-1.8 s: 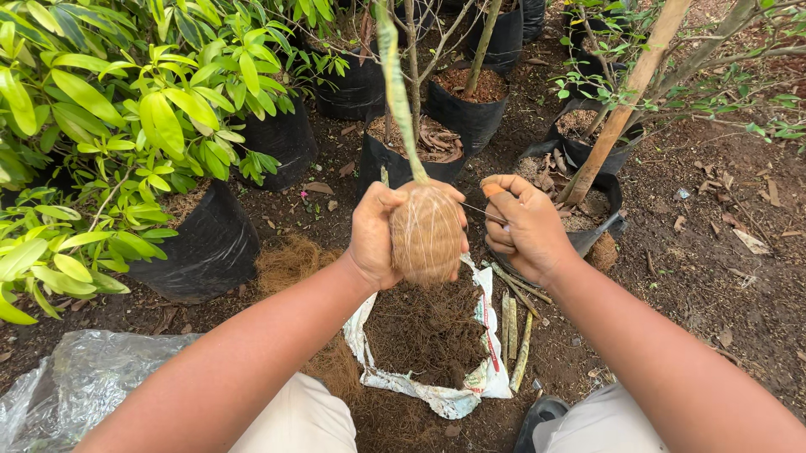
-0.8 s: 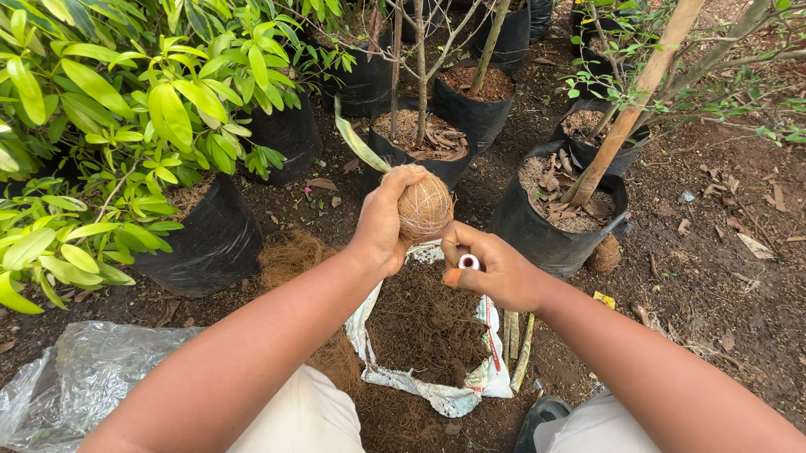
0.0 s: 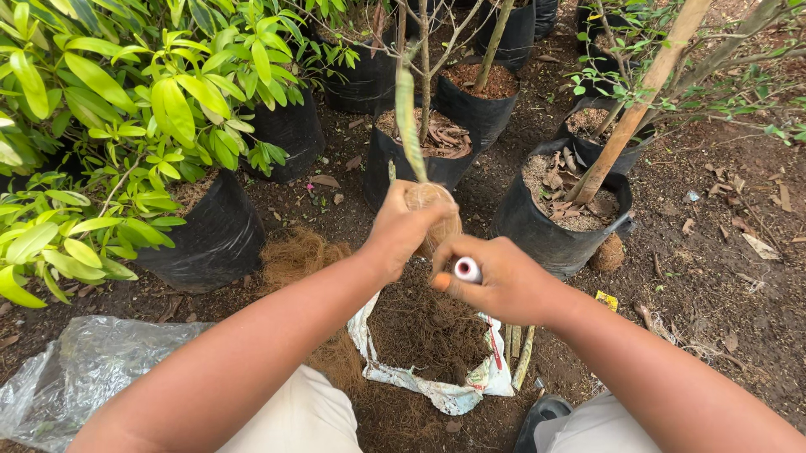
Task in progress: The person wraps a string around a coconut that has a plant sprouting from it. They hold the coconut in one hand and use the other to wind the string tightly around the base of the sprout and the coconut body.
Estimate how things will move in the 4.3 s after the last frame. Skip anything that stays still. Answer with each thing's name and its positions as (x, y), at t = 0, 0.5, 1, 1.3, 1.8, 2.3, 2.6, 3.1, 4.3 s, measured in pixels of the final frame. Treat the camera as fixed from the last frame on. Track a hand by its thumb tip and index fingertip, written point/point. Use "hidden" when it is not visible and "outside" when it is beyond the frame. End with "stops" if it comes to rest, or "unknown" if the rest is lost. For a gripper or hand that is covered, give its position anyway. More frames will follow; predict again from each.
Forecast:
brown coconut fiber ball with a long green leaf: (432, 219) (440, 241) (436, 261) (444, 266) (454, 249) (437, 197) (429, 190) (410, 182) (405, 180)
spool of white thread with red core: (467, 269) (501, 228) (526, 207) (530, 197) (518, 201) (508, 211) (519, 205) (482, 221) (476, 222)
left hand: (450, 207)/(428, 190) (459, 225)/(457, 213) (454, 264)/(455, 236) (444, 254)/(473, 243) (470, 237)/(485, 216) (415, 162)/(454, 160) (405, 156)/(441, 161) (383, 152)/(429, 156) (376, 154)/(407, 154)
right hand: (440, 286)/(446, 276) (468, 229)/(469, 218) (497, 198)/(517, 189) (509, 182)/(538, 175) (495, 185)/(517, 172) (499, 179)/(504, 172) (487, 187)/(499, 173) (458, 212)/(472, 187) (453, 205)/(475, 183)

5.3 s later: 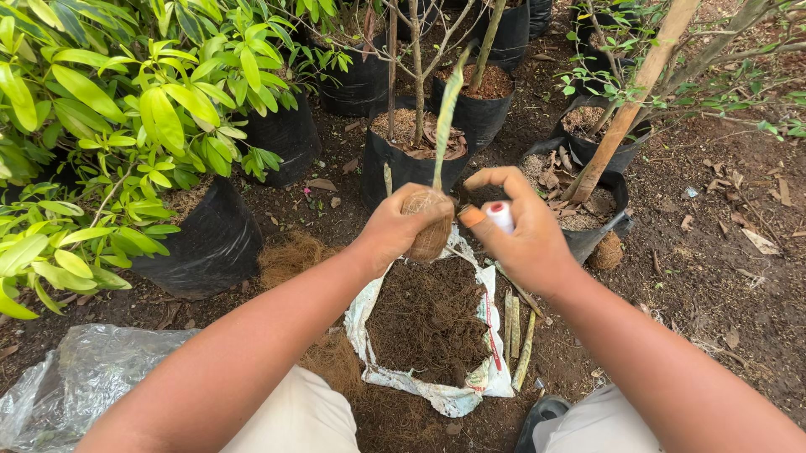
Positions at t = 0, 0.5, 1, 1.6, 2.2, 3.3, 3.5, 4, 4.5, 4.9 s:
brown coconut fiber ball with a long green leaf: (427, 225) (446, 254) (449, 251) (416, 241) (421, 260) (475, 268) (475, 260) (448, 219) (427, 196) (415, 199)
spool of white thread with red core: (497, 215) (529, 183) (533, 184) (504, 259) (496, 260) (529, 180) (517, 183) (499, 231) (483, 226) (461, 246)
left hand: (446, 207)/(441, 203) (466, 271)/(463, 236) (465, 272)/(456, 223) (421, 272)/(425, 214) (411, 283)/(443, 250) (474, 300)/(502, 230) (475, 301)/(500, 232) (442, 208)/(444, 202) (409, 178)/(425, 189) (396, 172)/(411, 176)
right hand: (465, 217)/(473, 188) (499, 168)/(521, 142) (500, 180)/(499, 167) (466, 273)/(450, 231) (463, 269)/(461, 243) (508, 169)/(521, 147) (498, 174)/(512, 152) (484, 196)/(480, 194) (458, 218)/(466, 211) (438, 242)/(453, 225)

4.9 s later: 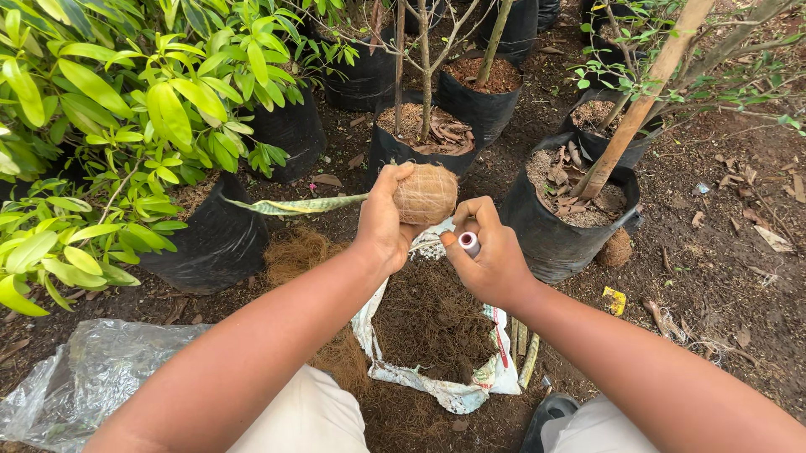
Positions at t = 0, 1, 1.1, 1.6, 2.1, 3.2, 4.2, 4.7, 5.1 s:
brown coconut fiber ball with a long green leaf: (422, 194) (436, 230) (438, 231) (438, 246) (444, 249) (479, 231) (415, 180) (413, 183) (421, 200)
spool of white thread with red core: (469, 243) (497, 221) (498, 217) (522, 200) (532, 188) hidden (456, 224) (441, 244) (457, 235)
left hand: (403, 166)/(418, 170) (452, 211)/(446, 213) (454, 214)/(449, 217) (452, 198)/(457, 217) (468, 216)/(458, 233) (480, 222)/(492, 201) (379, 153)/(403, 160) (389, 152)/(412, 165) (426, 171)/(428, 183)
right hand: (445, 238)/(461, 221) (466, 201)/(479, 185) (469, 200)/(477, 186) (487, 180)/(493, 176) (504, 167)/(518, 162) (475, 182)/(453, 194) (446, 237)/(449, 215) (419, 251)/(425, 215) (431, 241)/(436, 194)

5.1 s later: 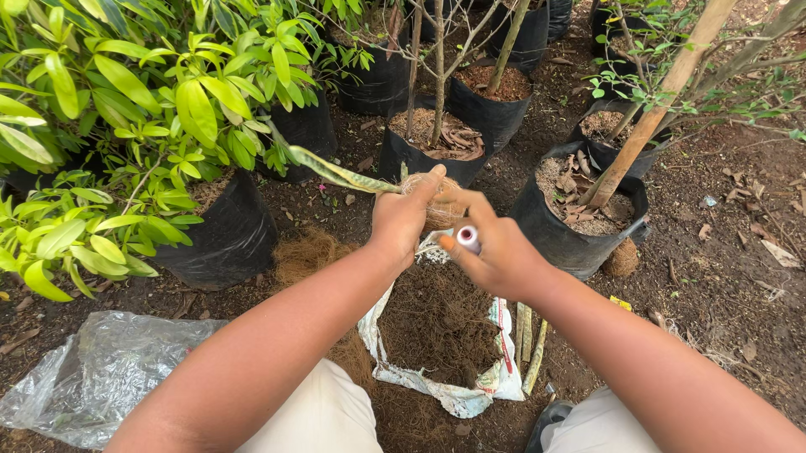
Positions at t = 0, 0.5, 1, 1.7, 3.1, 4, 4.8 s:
brown coconut fiber ball with a long green leaf: (432, 203) (446, 220) (447, 240) (451, 244) (453, 182) (424, 170) (427, 193)
spool of white thread with red core: (467, 238) (501, 203) (507, 201) (516, 191) (484, 242) (479, 260) hidden
left hand: (437, 174)/(439, 186) (463, 203)/(455, 206) (474, 225)/(440, 204) (471, 228)/(448, 204) (455, 175)/(454, 179) (410, 150)/(429, 160) (435, 178)/(429, 179)
right hand: (442, 242)/(448, 197) (475, 200)/(487, 168) (479, 195)/(492, 168) (490, 186)/(501, 167) (474, 205)/(472, 217) (462, 257)/(459, 287) (448, 274)/(450, 239)

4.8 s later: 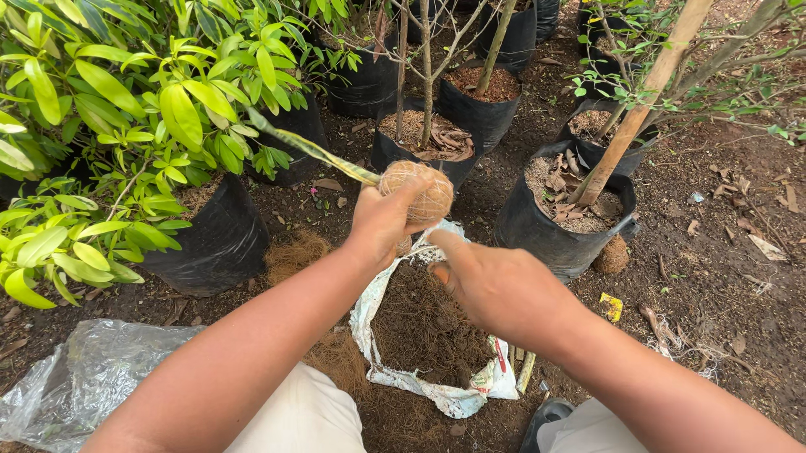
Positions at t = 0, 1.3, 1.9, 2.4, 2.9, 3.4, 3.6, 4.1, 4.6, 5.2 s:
brown coconut fiber ball with a long green leaf: (417, 194) (464, 247) (461, 232) (453, 231) (456, 245) (460, 187) (441, 172) (425, 161) (421, 170) (434, 204)
spool of white thread with red core: hidden (529, 199) (510, 205) (520, 201) (526, 187) (503, 197) (494, 201) (475, 211) (463, 237) (499, 210)
left hand: (424, 179)/(418, 180) (475, 247)/(468, 220) (461, 243)/(470, 203) (469, 252)/(464, 201) (456, 257)/(479, 216) (451, 179)/(465, 163) (436, 158)/(444, 158) (394, 145)/(434, 155) (428, 162)/(402, 164) (453, 189)/(414, 187)
right hand: (437, 275)/(439, 239) (502, 192)/(506, 167) (484, 192)/(491, 177) (488, 184)/(498, 175) (497, 177)/(501, 175) (468, 188)/(460, 187) (477, 186)/(477, 186) (452, 212)/(459, 202) (436, 244)/(440, 217) (470, 207)/(472, 186)

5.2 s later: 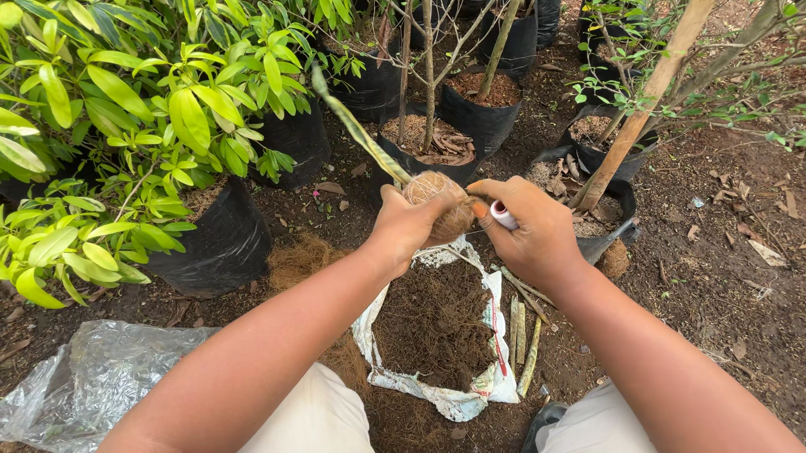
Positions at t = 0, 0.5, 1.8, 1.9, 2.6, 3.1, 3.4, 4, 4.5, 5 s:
brown coconut fiber ball with a long green leaf: (437, 208) (453, 232) (458, 223) (458, 219) (441, 180) (430, 158) (425, 158) (451, 172) (459, 207) (479, 259)
spool of white thread with red core: (502, 214) (521, 200) hidden hidden (492, 221) (476, 227) (481, 222) (478, 235) (509, 214) (564, 191)
left hand: (457, 192)/(417, 190) (469, 232)/(454, 208) (469, 220)/(475, 208) (469, 217)/(479, 205) (422, 161)/(451, 155) (425, 138)/(438, 141) (415, 137)/(424, 137) (465, 166)/(429, 149) (473, 198)/(456, 187) (494, 294)/(472, 241)
right hand: (474, 210)/(475, 190) (487, 193)/(494, 184) (519, 173)/(515, 175) (509, 176)/(503, 179) (498, 178)/(485, 198) (490, 195)/(471, 199) (489, 199)/(485, 187) (450, 234)/(454, 213) (476, 211)/(492, 186) (542, 181)/(554, 169)

